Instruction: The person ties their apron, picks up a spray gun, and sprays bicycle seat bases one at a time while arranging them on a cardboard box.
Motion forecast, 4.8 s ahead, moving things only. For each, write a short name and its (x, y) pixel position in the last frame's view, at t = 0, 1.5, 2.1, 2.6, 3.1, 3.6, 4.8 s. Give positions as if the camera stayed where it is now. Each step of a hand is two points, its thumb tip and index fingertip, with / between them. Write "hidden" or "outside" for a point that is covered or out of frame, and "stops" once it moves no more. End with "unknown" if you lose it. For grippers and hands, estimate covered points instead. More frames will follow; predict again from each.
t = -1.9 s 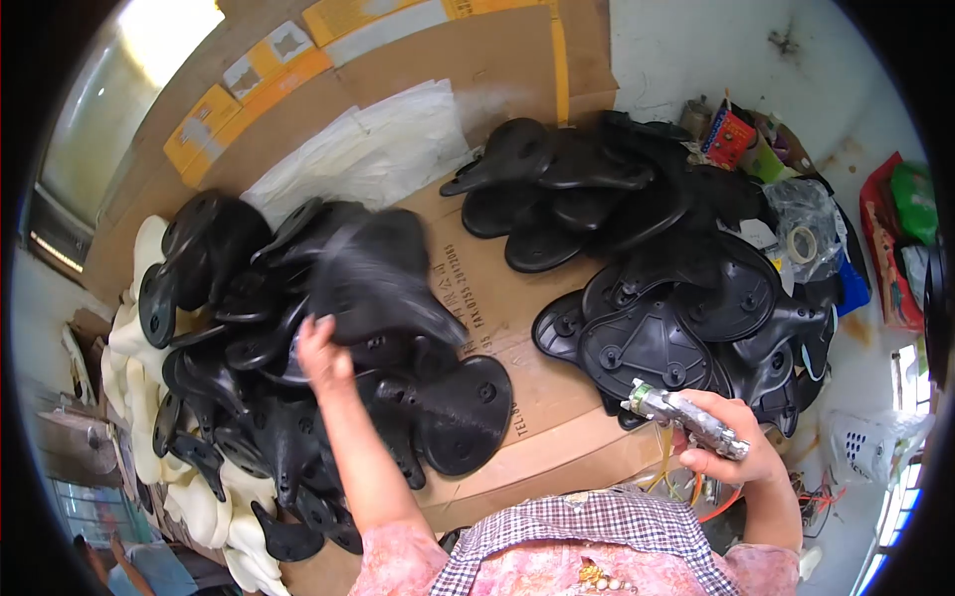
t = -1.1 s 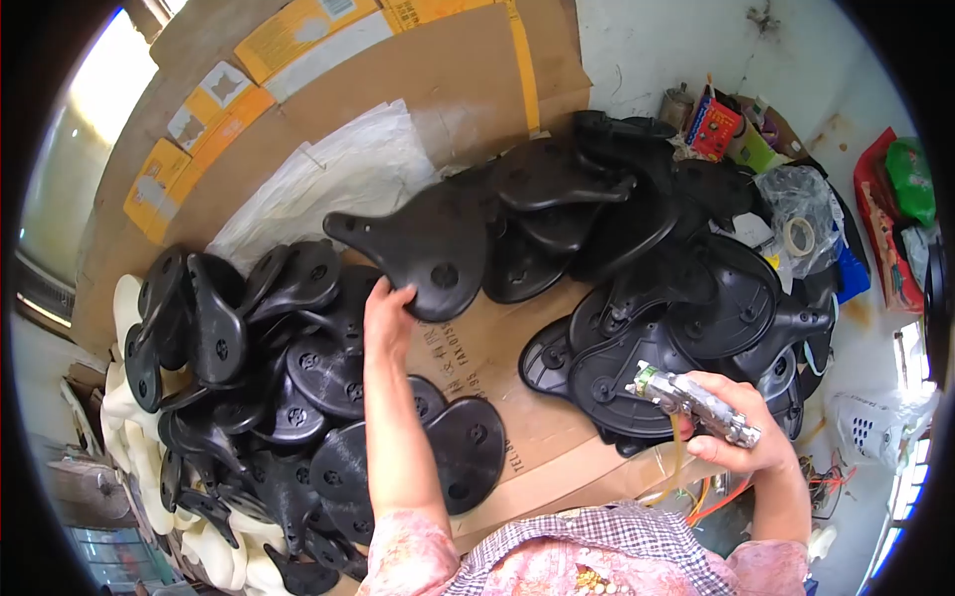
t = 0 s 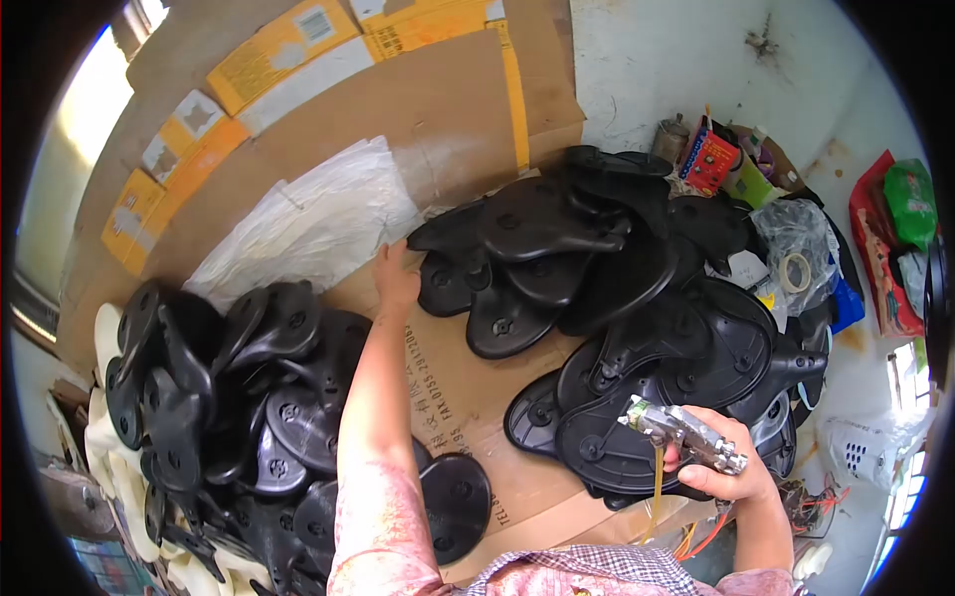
metal spray gun: (682, 434) (668, 438) (654, 532) (642, 457) (647, 368) (691, 459) (691, 384)
black bicycle seat base: (455, 231) (138, 331) (138, 331) hidden hidden hidden hidden
black bicycle seat base: (504, 316) (502, 315) (420, 396) (245, 455) stops
black bicycle seat base: (448, 280) (448, 280) (448, 280) (448, 280) (429, 266) (394, 363) (391, 331)
left hand: (406, 268)/(397, 244) (458, 312)/(460, 309) (370, 432)/(365, 418) (348, 307)/(350, 303) (392, 268)/(388, 263) (348, 373)/(338, 358) (446, 216)/(443, 212)
right hand: (679, 481)/(673, 416) (666, 488)/(657, 420) (640, 578)/(637, 507) (636, 497)/(631, 432) (639, 416)/(644, 346) (685, 511)/(682, 425) (690, 426)/(682, 370)

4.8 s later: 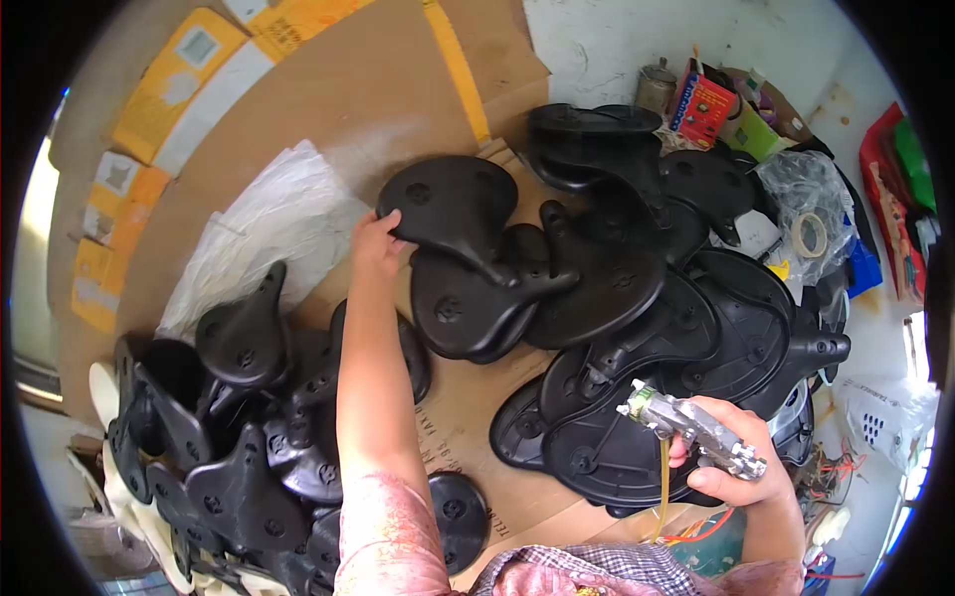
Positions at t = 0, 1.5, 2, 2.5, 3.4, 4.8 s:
metal spray gun: (692, 429) (722, 510) (726, 512) (743, 522) outside (750, 587)
black bicycle seat base: (455, 209) (382, 442) stops
black bicycle seat base: (470, 305) (418, 333) (112, 486) (122, 506) (122, 506) hidden
black bicycle seat base: (507, 305) (507, 305) (507, 305) (453, 335) (186, 397) (186, 397)
black bicycle seat base: (609, 453) (609, 453) (609, 453) (609, 453) (609, 453) (626, 443)
left hand: (396, 215)/(393, 210) (399, 329)/(392, 324) (397, 357)/(412, 363) (416, 382)/(410, 365) (189, 567)/(194, 552) (677, 492)/(694, 455)
right hand: (686, 485)/(682, 408) (704, 562)/(712, 479) (709, 567)/(717, 472) (720, 580)/(739, 474) outside outside/(752, 561)

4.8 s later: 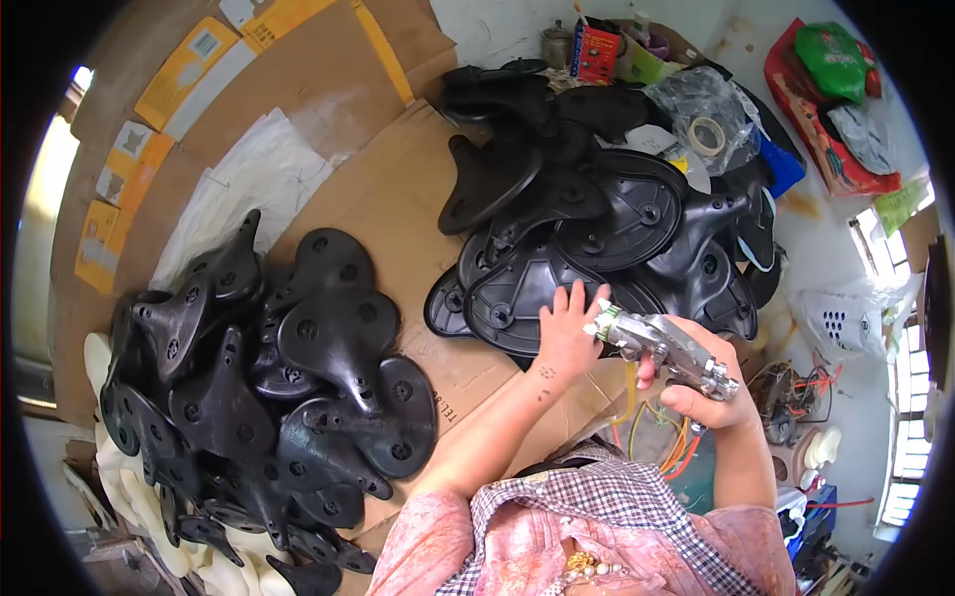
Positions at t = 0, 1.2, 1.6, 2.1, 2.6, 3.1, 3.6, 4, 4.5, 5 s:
metal spray gun: (664, 349) (753, 424) (810, 237) (687, 172) (688, 232) (686, 239) (675, 198) (693, 241) (687, 261) (716, 235)
black bicycle seat base: (540, 301) (219, 322) hidden hidden hidden hidden hidden hidden hidden hidden
black bicycle seat base: (489, 179) (489, 179) (479, 168) (431, 182) (316, 254) (240, 270) stops
black bicycle seat base: hidden hidden (529, 175) (529, 175) (529, 175) (450, 186) (343, 213) (204, 243) (221, 287) (221, 287)
black bicycle seat base: hidden (504, 260) (504, 260) (504, 260) (504, 260) (504, 260) (504, 260) (504, 260) (501, 248) (404, 238)
left hand: (596, 335)/(596, 289) (273, 403)/(280, 382) (419, 210)/(424, 218) (395, 244)/(388, 241) (300, 327)/(293, 329) (466, 229)/(463, 219) (305, 274)/(305, 275) (257, 313)/(248, 307) (447, 252)/(435, 240) (343, 258)/(327, 248)
right hand: (666, 402)/(653, 321) (753, 475)/(752, 391) (838, 282)/(796, 213) (705, 198)/(663, 162) (717, 273)/(660, 214) (703, 280)/(663, 226) (700, 249)/(652, 182) (711, 287)/(670, 229) (706, 305)/(668, 246) (735, 286)/(696, 214)

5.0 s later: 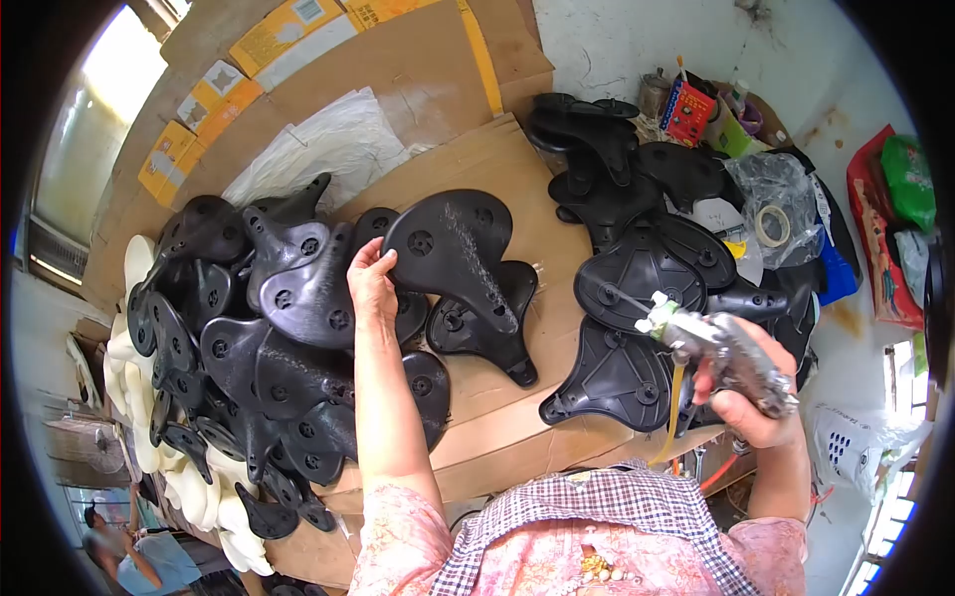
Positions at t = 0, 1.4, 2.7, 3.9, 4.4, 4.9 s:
metal spray gun: (719, 352) (684, 392) (668, 422) (736, 424) (727, 428) (751, 425)
black bicycle seat base: (452, 250) (369, 323) hidden hidden hidden hidden
black bicycle seat base: (485, 320) (473, 311) (377, 254) stops
black bicycle seat base: (612, 380) (612, 380) (429, 310) (386, 366) stops
black bicycle seat base: (639, 286) (639, 286) (639, 286) (595, 260) (490, 315) (268, 308)
left hand: (393, 251)/(381, 237) (433, 317)/(428, 310) (408, 343)/(396, 329) (583, 305)/(585, 296) (437, 341)/(424, 325) (559, 285)/(549, 271)
right hand: (716, 406)/(709, 324) (674, 448)/(671, 370) (667, 470)/(657, 397) (726, 459)/(730, 405) (713, 479)/(715, 404) (740, 464)/(747, 403)

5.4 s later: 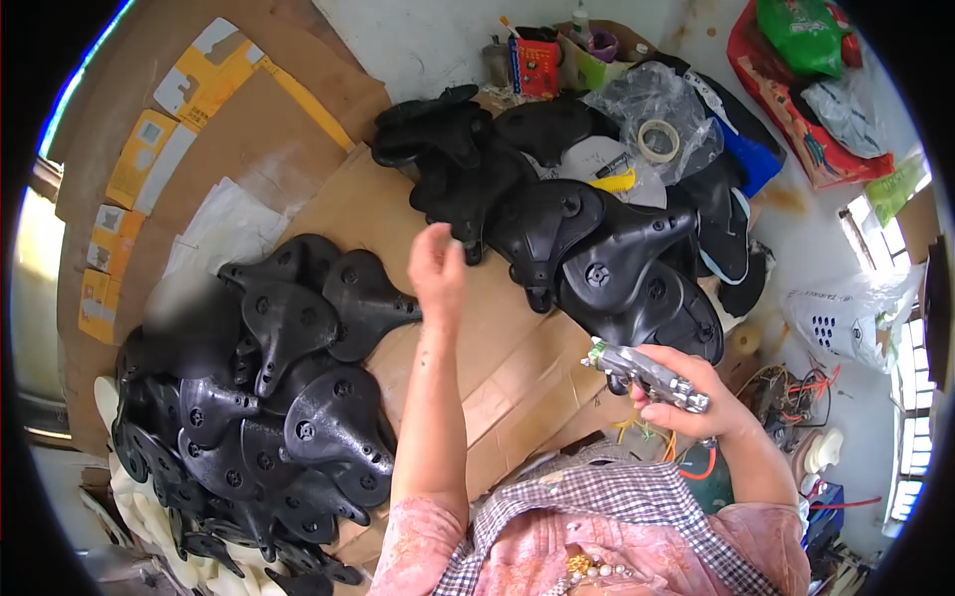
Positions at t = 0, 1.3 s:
metal spray gun: (646, 374) (660, 489)
black bicycle seat base: (540, 226) (295, 384)
left hand: (465, 243)/(460, 229) (299, 397)/(296, 388)
right hand: (646, 419)/(633, 355) (658, 528)/(647, 467)

